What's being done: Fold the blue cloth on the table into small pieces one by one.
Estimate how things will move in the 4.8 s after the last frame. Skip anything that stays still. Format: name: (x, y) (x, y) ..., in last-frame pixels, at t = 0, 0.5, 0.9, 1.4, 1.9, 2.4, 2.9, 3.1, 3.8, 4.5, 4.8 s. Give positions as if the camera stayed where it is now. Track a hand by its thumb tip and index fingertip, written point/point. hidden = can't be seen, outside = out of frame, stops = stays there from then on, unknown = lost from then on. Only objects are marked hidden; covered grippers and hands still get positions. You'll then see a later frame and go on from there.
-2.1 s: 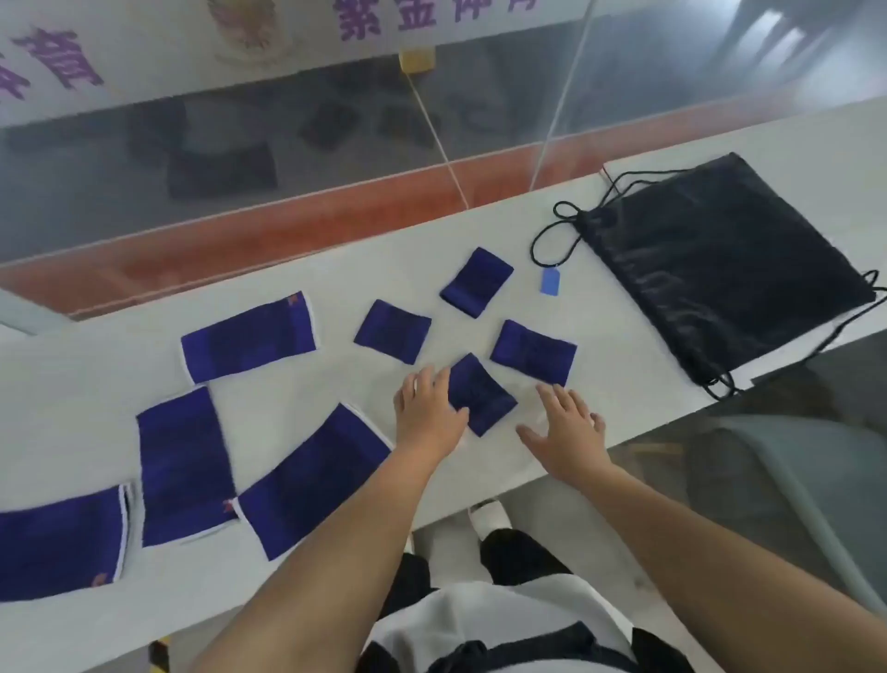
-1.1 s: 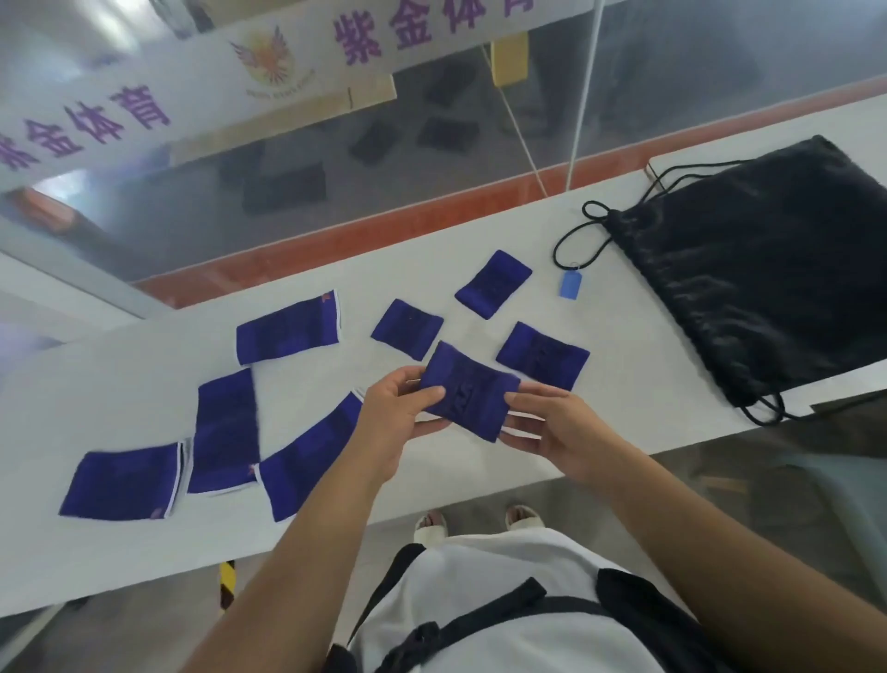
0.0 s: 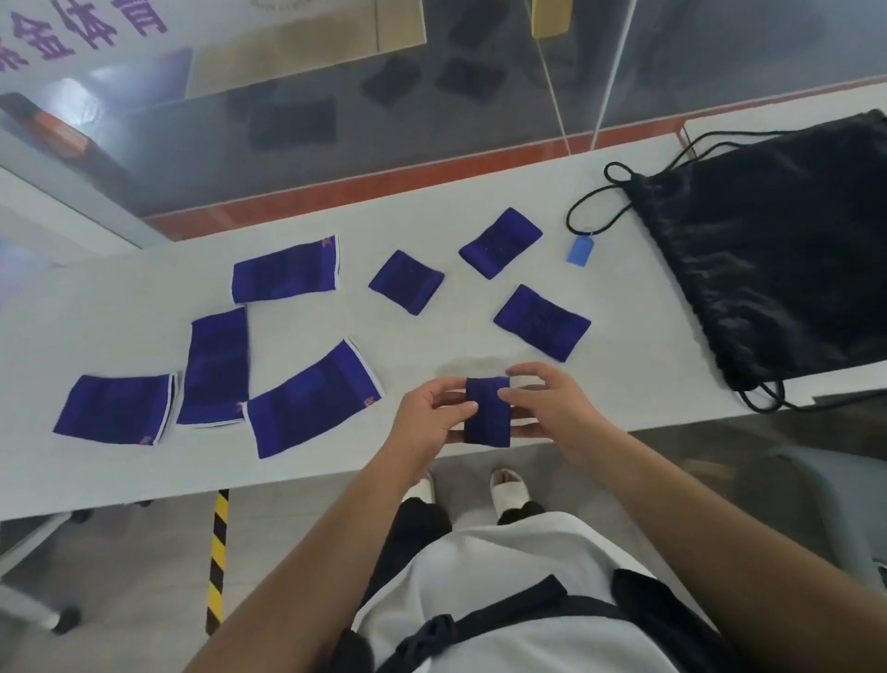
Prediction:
small blue cloth band: (542, 322) (542, 322) (542, 322) (530, 315) (526, 343) (503, 288) (502, 318) (498, 329) (506, 367) (479, 398) (484, 398)
left hand: (472, 400)/(472, 380) (472, 406)/(470, 386) (473, 413)/(468, 373) (460, 402)/(432, 356) (446, 385)/(407, 357) (470, 292)/(483, 281) (441, 297)/(472, 292) (468, 313)/(468, 287) (485, 365)/(483, 331) (464, 395)/(456, 366) (468, 396)/(461, 371)
right hand: (500, 394)/(503, 379) (491, 402)/(486, 391) (506, 414)/(499, 379) (538, 332)/(555, 300) (538, 343)/(549, 333) (530, 291)/(509, 277) (554, 289)/(526, 298) (530, 320)/(517, 301) (526, 358)/(520, 354) (503, 395)/(502, 388) (504, 399)/(502, 395)

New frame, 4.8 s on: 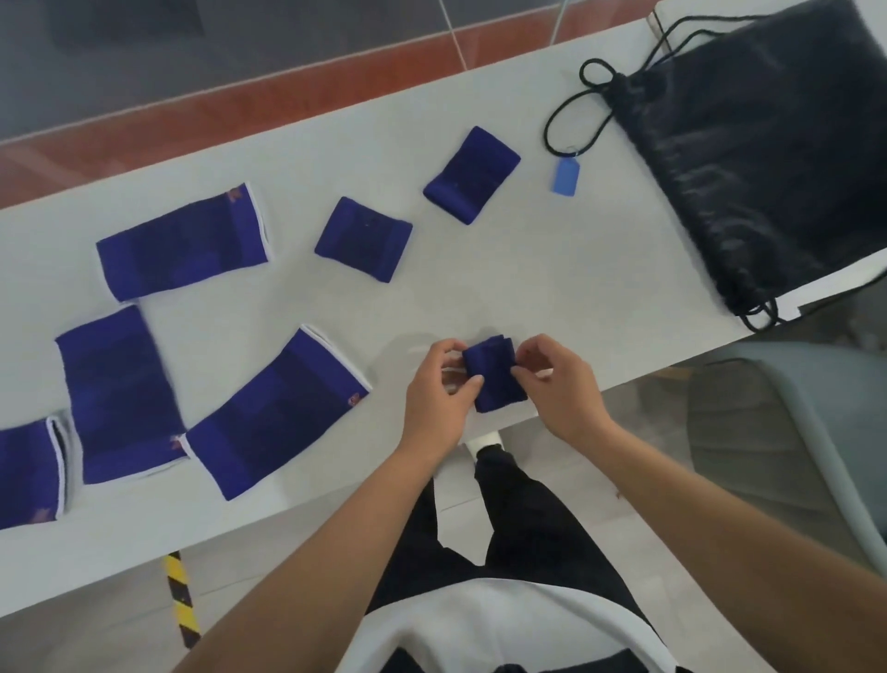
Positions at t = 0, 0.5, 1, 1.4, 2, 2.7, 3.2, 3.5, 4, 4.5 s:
small blue cloth band: (363, 239) (363, 239) (363, 239) (360, 231) (393, 243) (464, 324) (516, 330) (531, 346) (528, 425) (506, 386)
left hand: (480, 375)/(468, 348) (487, 389)/(473, 339) (486, 376)/(474, 318) (404, 283)/(371, 224) (383, 261)/(383, 243) (423, 294)/(409, 232) (506, 327)/(485, 280) (526, 346)/(501, 307) (511, 429)/(502, 405) (496, 401)/(493, 372)
right hand: (520, 371)/(519, 366) (525, 385)/(509, 343) (509, 379)/(498, 332) (511, 381)/(527, 338) (506, 404)/(528, 364) (494, 300)/(477, 266) (527, 299)/(522, 236) (553, 330)/(534, 296) (539, 414)/(527, 394) (528, 391)/(524, 380)

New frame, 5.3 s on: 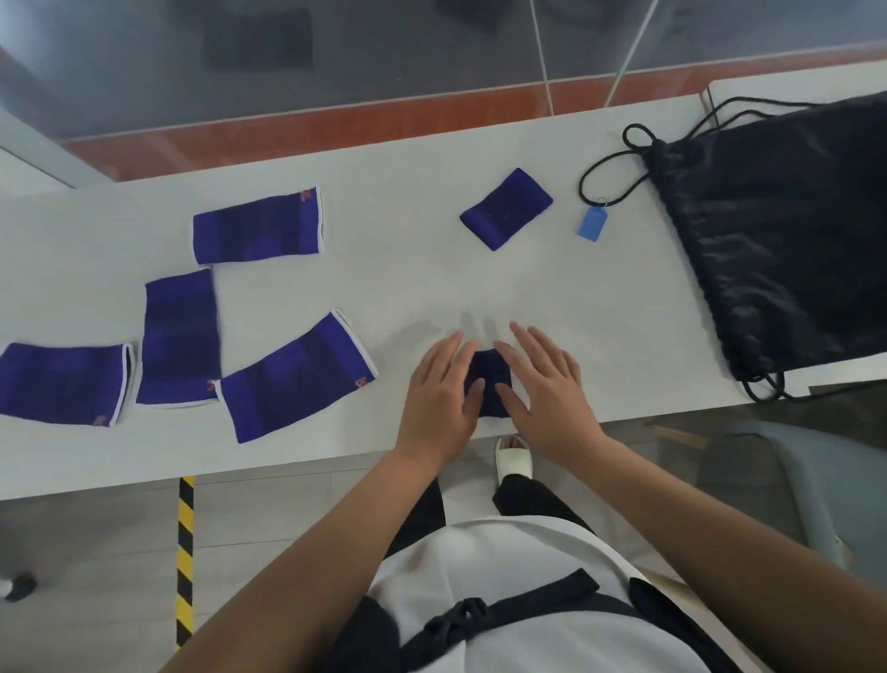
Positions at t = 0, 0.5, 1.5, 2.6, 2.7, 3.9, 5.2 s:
small blue cloth band: (506, 208) (506, 208) (465, 267) (419, 211) (421, 215) (491, 393) (488, 383)
left hand: (480, 377)/(470, 342) (487, 392)/(479, 343) (392, 365)/(377, 327) (393, 258)/(402, 201) (390, 254)/(400, 201) (477, 389)/(470, 361) (479, 398)/(472, 351)
right hand: (502, 383)/(500, 348) (502, 398)/(496, 356) (475, 280)/(456, 264) (408, 225)/(412, 204) (421, 230)/(420, 214) (516, 397)/(515, 389) (515, 408)/(498, 388)

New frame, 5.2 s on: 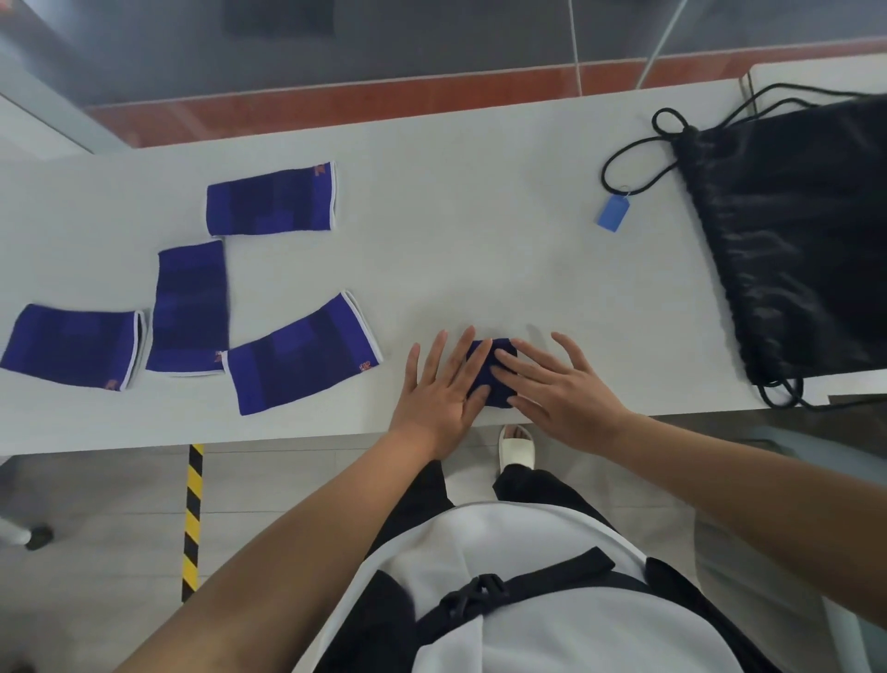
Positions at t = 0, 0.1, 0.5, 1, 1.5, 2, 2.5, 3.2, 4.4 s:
small blue cloth band: (493, 372) (493, 372) (476, 380) stops
white-trimmed blue cloth sleeve: (302, 355) (302, 355) (310, 349) (335, 368) (332, 328) (382, 304) (405, 308) (435, 328) (330, 379)
left hand: (483, 386)/(479, 338) (488, 387)/(481, 338) (351, 365)/(329, 302) (292, 360)/(284, 342) (291, 322)/(284, 298) (296, 273)/(297, 194) (343, 285)/(364, 258) (394, 324)/(407, 288) (335, 396)/(319, 346)
right hand: (519, 398)/(503, 377) (518, 397)/(501, 376) (451, 376)/(440, 348) (354, 397)/(360, 352) (336, 355)/(375, 306) (370, 314)/(361, 324) (429, 276)/(413, 269) (477, 319)/(470, 301) (349, 410)/(342, 354)

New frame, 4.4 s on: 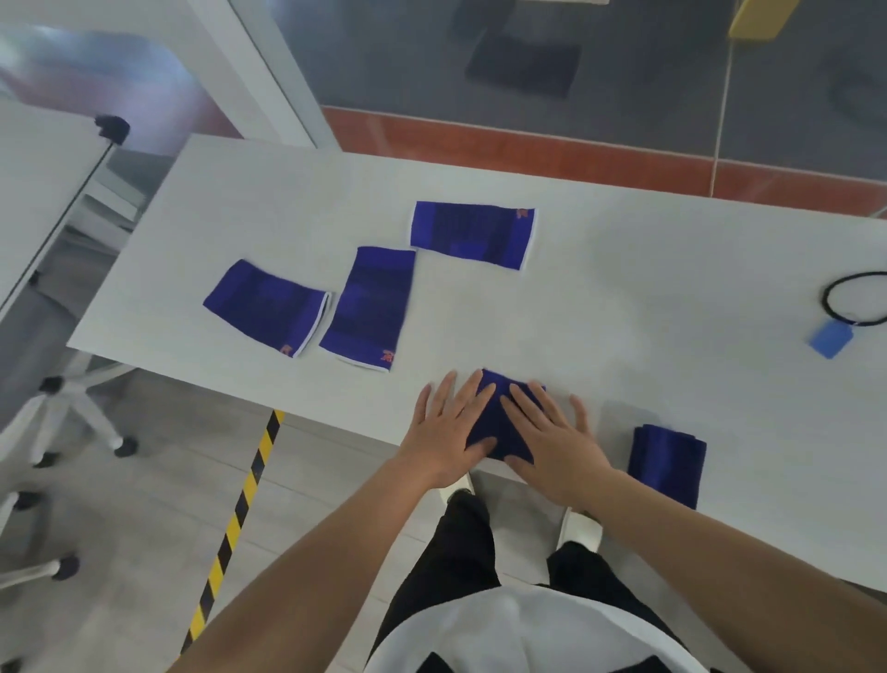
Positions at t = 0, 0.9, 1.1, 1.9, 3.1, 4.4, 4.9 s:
white-trimmed blue cloth sleeve: (500, 416) (464, 437) (464, 437) (464, 437) (464, 437) hidden hidden
white-trimmed blue cloth sleeve: (268, 307) (238, 289) (259, 268) (436, 373) (441, 370) (506, 416) (507, 412)
left hand: (491, 433)/(488, 378) (265, 310)/(263, 315) (235, 255)/(237, 259) (427, 320)/(445, 300) (431, 348)/(459, 326) (477, 411)/(495, 383) (494, 413)/(493, 363)
right hand: (503, 451)/(507, 393) (387, 371)/(393, 349) (363, 335)/(387, 293) (490, 367)/(485, 359) (510, 379)/(504, 357) (548, 431)/(543, 416) (505, 436)/(526, 384)

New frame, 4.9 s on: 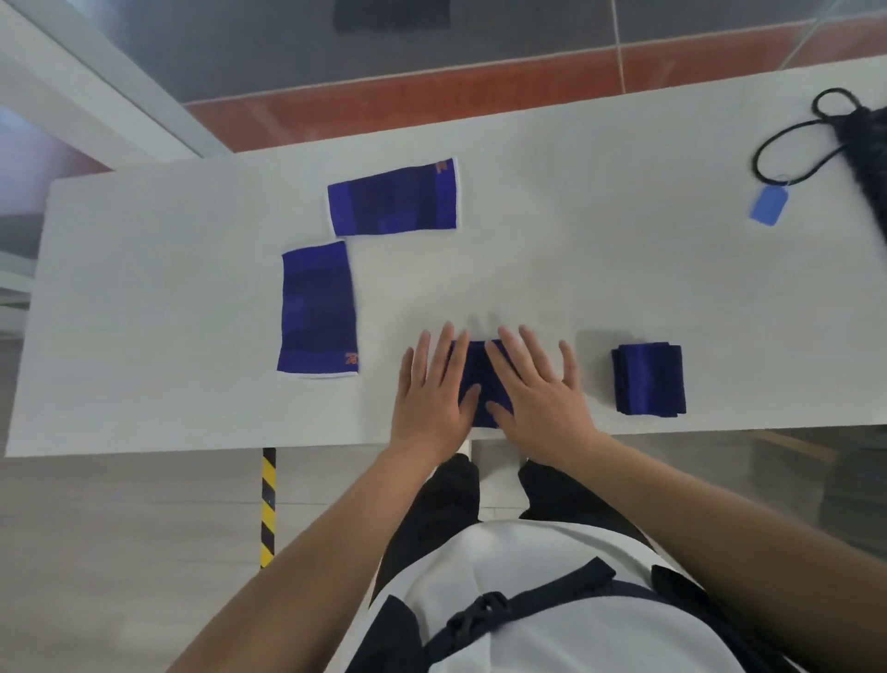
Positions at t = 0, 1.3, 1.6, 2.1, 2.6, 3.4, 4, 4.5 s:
white-trimmed blue cloth sleeve: (484, 380) (448, 376) (448, 376) (448, 376) (448, 376) (448, 376) hidden hidden
white-trimmed blue cloth sleeve: (317, 309) (317, 309) (326, 318) (293, 374) (351, 394) (452, 428) (476, 379) (480, 376)
left hand: (473, 381)/(457, 333) (327, 334)/(330, 272) (328, 324)/(338, 287) (291, 359)/(312, 351) (308, 407)/(334, 374) (416, 404)/(422, 366) (448, 344)/(452, 329) (470, 374)/(473, 324)
right hand: (490, 401)/(496, 343) (450, 395)/(462, 357) (427, 410)/(449, 380) (305, 427)/(371, 344) (364, 429)/(375, 398) (489, 415)/(496, 403) (517, 378)/(505, 369) (504, 380)/(509, 343)

